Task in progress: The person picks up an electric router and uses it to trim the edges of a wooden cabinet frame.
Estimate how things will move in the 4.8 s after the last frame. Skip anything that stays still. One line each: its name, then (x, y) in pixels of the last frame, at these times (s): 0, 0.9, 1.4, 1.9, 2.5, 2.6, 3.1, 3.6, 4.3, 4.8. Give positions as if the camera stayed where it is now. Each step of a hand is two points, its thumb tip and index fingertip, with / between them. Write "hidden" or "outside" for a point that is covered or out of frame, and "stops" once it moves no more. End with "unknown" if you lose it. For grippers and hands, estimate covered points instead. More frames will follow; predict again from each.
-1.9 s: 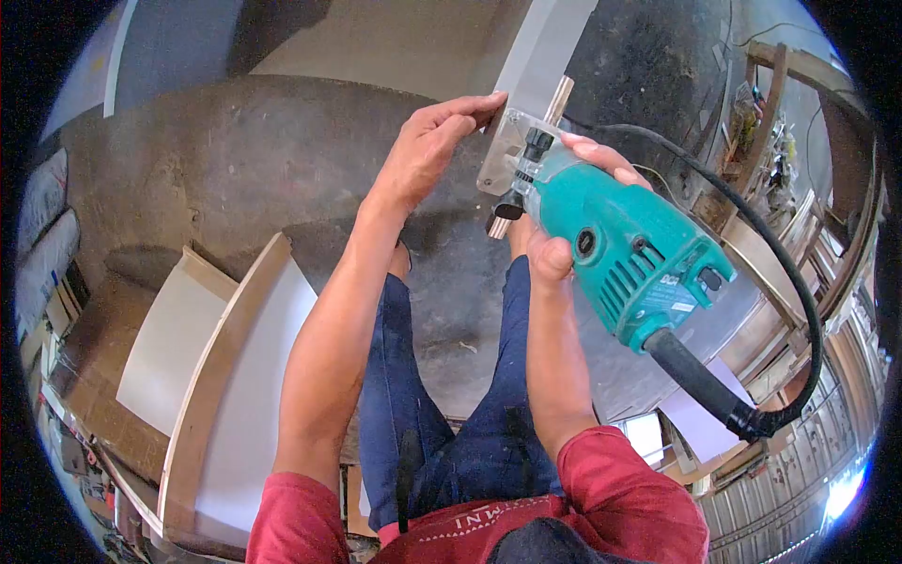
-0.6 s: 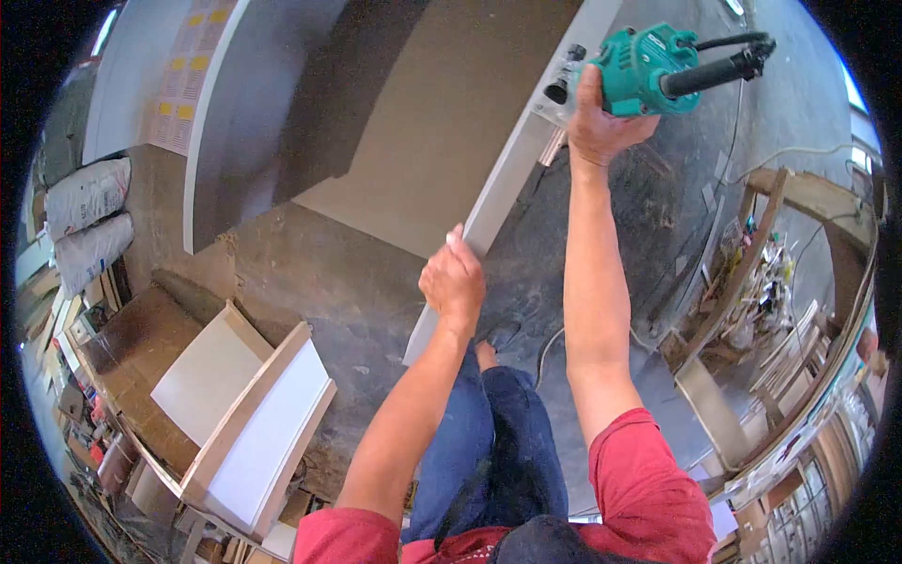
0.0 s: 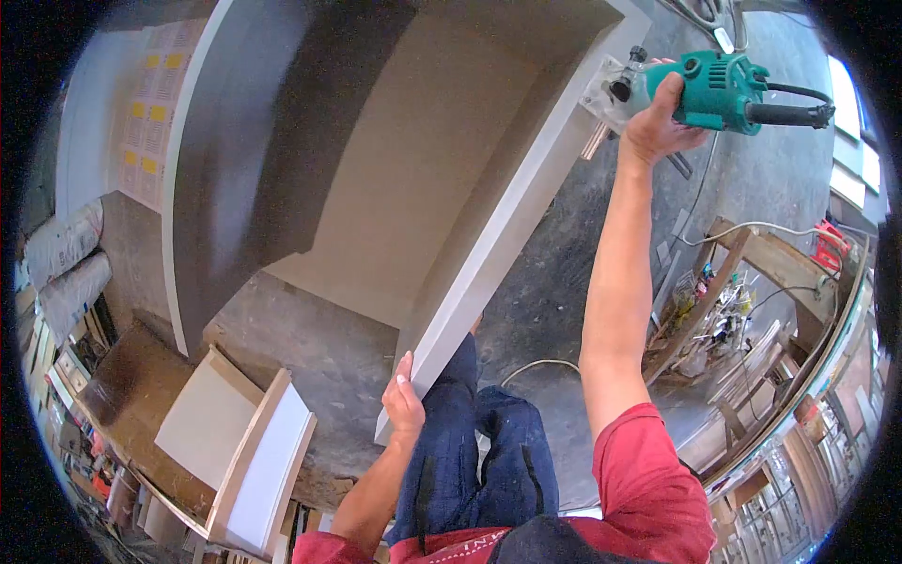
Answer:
teal electric trim router: (693, 92) (714, 12) (713, 11) (714, 14) (716, 18) (718, 18) (752, 120) (746, 193) (754, 222) hidden
black router power cord: (801, 90) (801, 90) (801, 90) (801, 90) (801, 90) (801, 90) (801, 90) (801, 90) (801, 90) (811, 261)
left hand: (403, 373)/(408, 351) (562, 76)/(554, 79) (559, 78)/(552, 82) (562, 79)/(555, 86) (561, 77)/(553, 83) (559, 78)/(554, 84) (557, 77)/(549, 86) (574, 109)/(561, 107) (456, 349)/(427, 342) (722, 250)/(707, 177)
right hand: (667, 69)/(686, 67) outside outside outside/(729, 9) outside/(708, 2) outside/(712, 4) (757, 105)/(741, 108) (747, 213)/(748, 195) (756, 246)/(761, 222) unknown

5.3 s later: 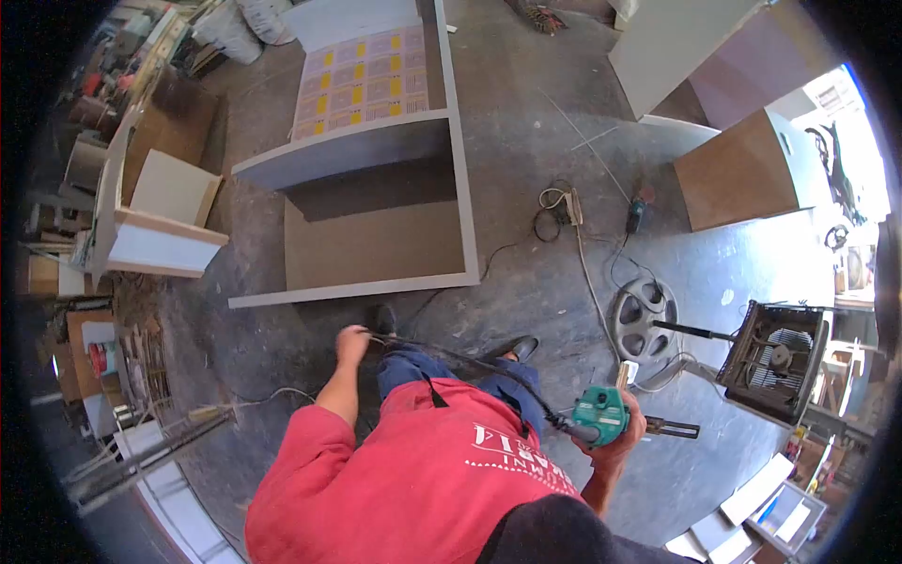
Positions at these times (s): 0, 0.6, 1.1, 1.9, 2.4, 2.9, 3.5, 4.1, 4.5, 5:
teal electric trim router: (600, 415) (707, 297) (705, 52) outside (499, 2) (479, 2) (395, 52) (400, 85) (397, 87) (354, 92)
black router power cord: (458, 358) (469, 363) (511, 1) (473, 70) (432, 71) (450, 83) (392, 109) (383, 127) (379, 128) (413, 188)
left hand: (366, 333)/(366, 330) (144, 445)/(152, 432) outside (368, 128)/(364, 144) (371, 121)/(362, 135) (412, 120)/(405, 132) (432, 186)/(428, 190) stops
right hand: (574, 421)/(611, 396) (682, 320)/(710, 280) (683, 53)/(693, 48) outside (510, 14)/(494, 7) (473, 10)/(467, 7) (402, 58)/(382, 60) (409, 92)/(387, 91) (409, 91)/(385, 90) (352, 96)/(341, 94)

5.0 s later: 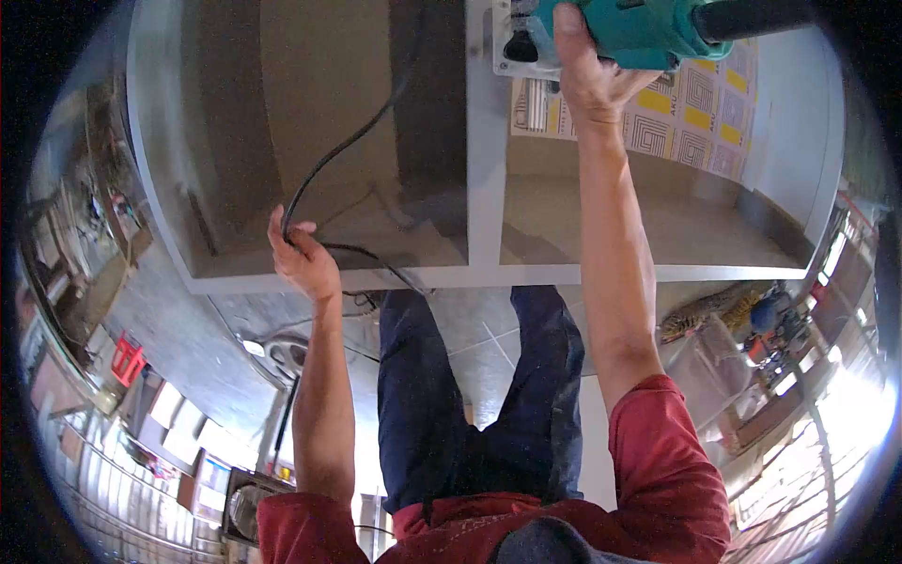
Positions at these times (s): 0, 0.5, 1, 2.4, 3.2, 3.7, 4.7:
teal electric trim router: (627, 28) (750, 171) (720, 214) (558, 257) outside hidden hidden
black router power cord: (359, 134) (375, 127) (395, 145) (373, 246) (362, 120) outside outside
left hand: (293, 231)/(280, 205) (292, 219)/(293, 213) (277, 237)/(274, 224) (290, 230)/(277, 212) (291, 226)/(289, 218) (134, 118)/(212, 75) outside
right hand: (603, 13)/outside (727, 163)/(746, 139) (689, 221)/(687, 163) (509, 279)/(535, 182) outside unknown

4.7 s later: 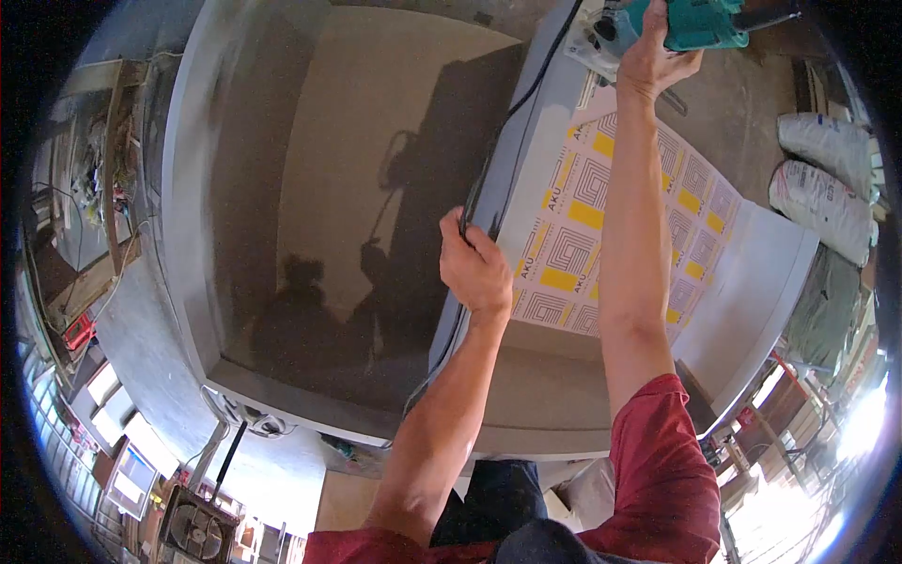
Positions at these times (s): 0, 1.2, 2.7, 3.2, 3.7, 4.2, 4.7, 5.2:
teal electric trim router: (676, 24) outside (656, 401) (767, 373) (690, 223) (671, 226) (674, 163) (691, 191)
black router power cord: (514, 110) (570, 110) (588, 262) (564, 132) (582, 146) (574, 160) stops
left hand: (467, 227)/(462, 214) (477, 234)/(462, 215) (448, 221)/(434, 209) (434, 229)/(425, 222) (454, 222)/(447, 221) (442, 228)/(443, 226) stops
right hand: (693, 21)/(694, 12) outside (645, 409)/(651, 386) (693, 380)/(750, 341) (667, 208)/(682, 179) (623, 219)/(654, 191) (635, 149)/(665, 134) (666, 189)/(671, 137)

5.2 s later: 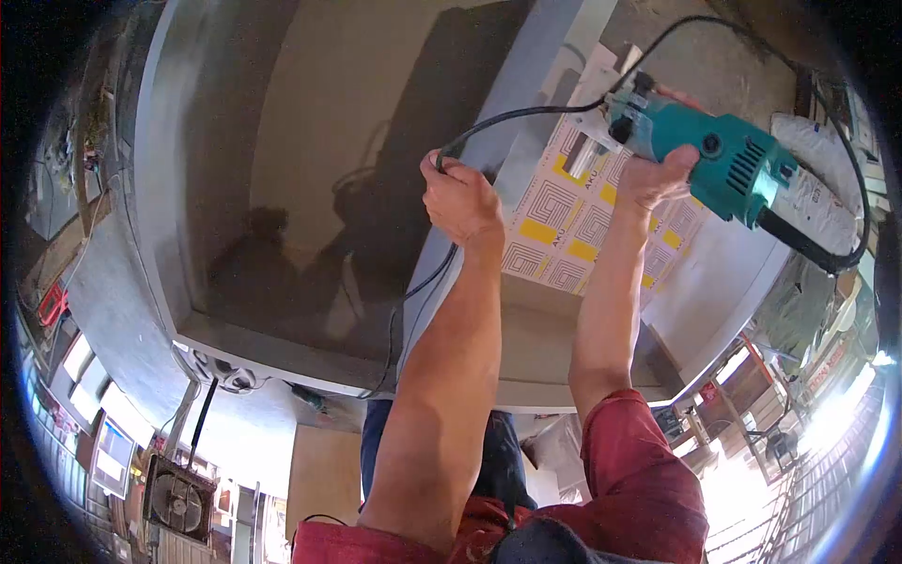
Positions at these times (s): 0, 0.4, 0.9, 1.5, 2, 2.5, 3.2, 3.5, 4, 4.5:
teal electric trim router: (705, 152) (674, 119) (700, 29) outside hidden hidden (582, 474) outside outside outside
black router power cord: (578, 109) (556, 87) (556, 85) (582, 38) (593, 27) (608, 13) (621, 293) outside outside (172, 525)
left hand: (445, 162)/(436, 157) (451, 159)/(445, 155) (465, 156)/(450, 152) (467, 152)/(442, 146) (464, 155)/(435, 150) (456, 154)/(428, 153) (410, 244)/(400, 237) (273, 476)/(267, 472) (244, 515)/(231, 506) (167, 490)/(142, 470)
right hand: (684, 144)/(687, 101) (643, 110)/(646, 73) (673, 13)/(673, 6) unknown

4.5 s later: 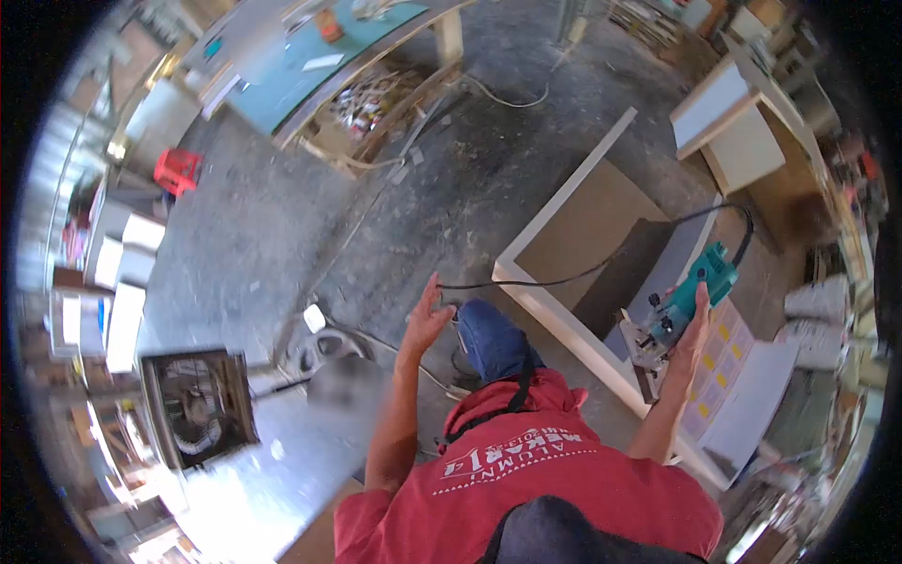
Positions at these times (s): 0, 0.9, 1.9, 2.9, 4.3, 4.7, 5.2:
teal electric trim router: (691, 299) (581, 105) hidden (711, 75) (725, 179) stops
black router power cord: (571, 276) (715, 189) stops
left hand: (451, 308)/(436, 274) (383, 143)/(383, 152) (548, 59)/(547, 64) (695, 81)/(688, 78) (720, 196)/(717, 203) (729, 208)/(721, 214) (724, 209)/(717, 216)
right hand: (703, 283)/(687, 282) (593, 95)/(582, 107) unknown

